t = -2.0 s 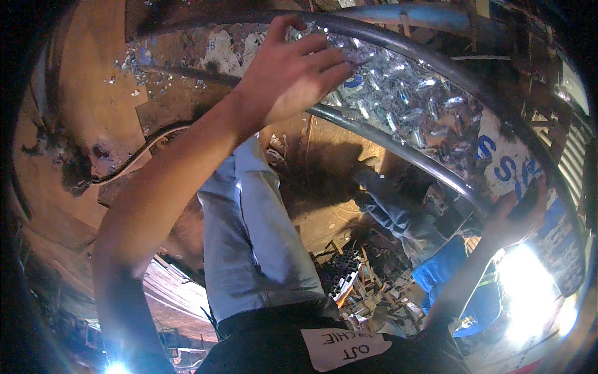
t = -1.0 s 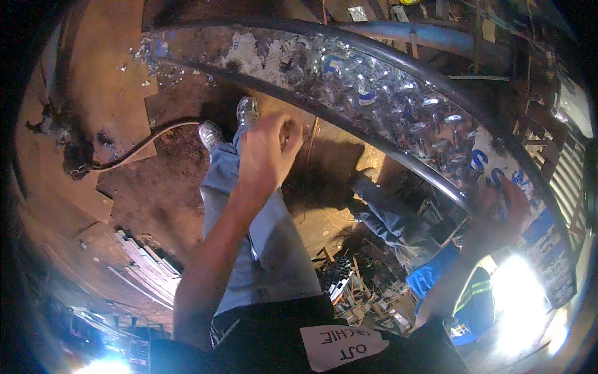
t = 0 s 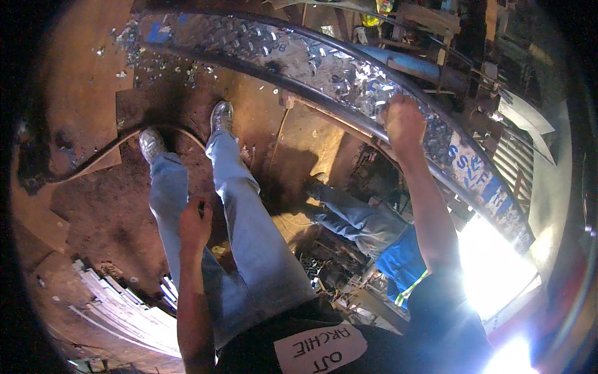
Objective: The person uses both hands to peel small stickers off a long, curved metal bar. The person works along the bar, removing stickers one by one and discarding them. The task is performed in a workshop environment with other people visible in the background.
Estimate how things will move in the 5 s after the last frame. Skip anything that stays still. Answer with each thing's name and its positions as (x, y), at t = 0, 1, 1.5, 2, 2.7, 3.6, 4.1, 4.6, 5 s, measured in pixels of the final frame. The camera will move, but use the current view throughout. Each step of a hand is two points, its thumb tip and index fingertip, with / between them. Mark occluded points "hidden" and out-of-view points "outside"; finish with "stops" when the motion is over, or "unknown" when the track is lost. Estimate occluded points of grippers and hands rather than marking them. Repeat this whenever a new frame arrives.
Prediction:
left hand: (207, 205)/(204, 201) (244, 180)/(240, 178) (265, 174)/(262, 174) (316, 148)/(311, 150) (358, 135)/(348, 140) (340, 138)/(332, 139) (340, 138)/(330, 140) (338, 136)/(331, 139) (335, 140)/(326, 141)

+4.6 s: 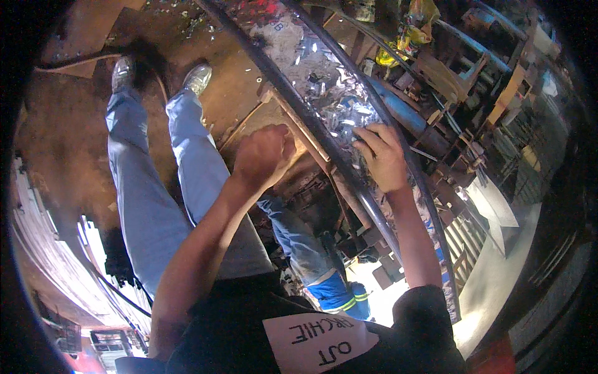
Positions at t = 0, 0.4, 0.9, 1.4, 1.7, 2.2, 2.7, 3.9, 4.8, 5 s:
small blue and white sticker scrap: hidden hidden hidden hidden (357, 138) (353, 130) (357, 138) (336, 131) stops
left hand: (290, 139)/(282, 140) (286, 143)/(278, 141) (279, 136)/(271, 134) (270, 141)/(264, 135) (285, 139)/(276, 137) (341, 142)/(342, 127) (349, 144)/(348, 134) (337, 140)/(334, 127) stops
right hand: (359, 143)/(360, 130) (358, 143)/(359, 139) (362, 147)/(360, 136) (360, 143)/(360, 135) (362, 148)/(362, 131) (361, 143)/(361, 136) (378, 142)/(378, 132) (365, 146)/(365, 136) stops

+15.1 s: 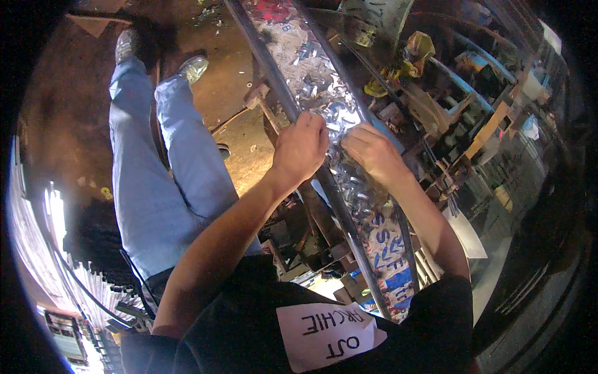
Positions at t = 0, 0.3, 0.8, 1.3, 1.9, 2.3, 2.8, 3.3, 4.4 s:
left hand: (324, 132)/(319, 127) (325, 132)/(319, 127) (325, 131)/(319, 125) (325, 130)/(319, 125) (324, 132)/(320, 126) (332, 149)/(340, 137) (324, 147)/(324, 142) (319, 145)/(317, 138) (288, 73)/(282, 61)
right hand: (347, 153)/(347, 146) (350, 145)/(350, 137) (349, 147)/(349, 141) (346, 144)/(348, 139) (350, 143)/(348, 137) (354, 151)/(352, 139) (349, 154)/(348, 143) (348, 159)/(344, 142) (335, 156)/(337, 143)

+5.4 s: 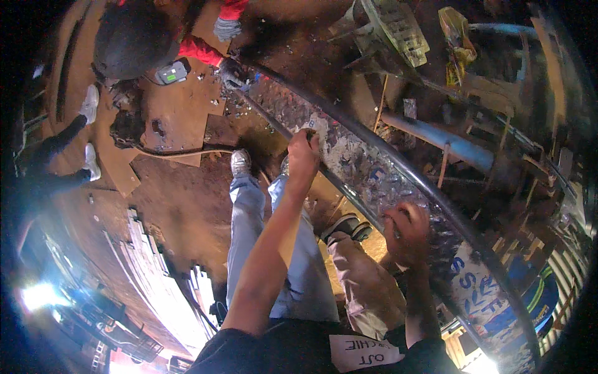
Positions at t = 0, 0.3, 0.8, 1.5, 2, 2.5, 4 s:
left hand: (317, 134)/(312, 133) (329, 135)/(321, 134) (316, 129)/(309, 131) (330, 128)/(320, 130) (313, 126)/(306, 127) (327, 122)/(316, 129) (327, 120)/(319, 125)

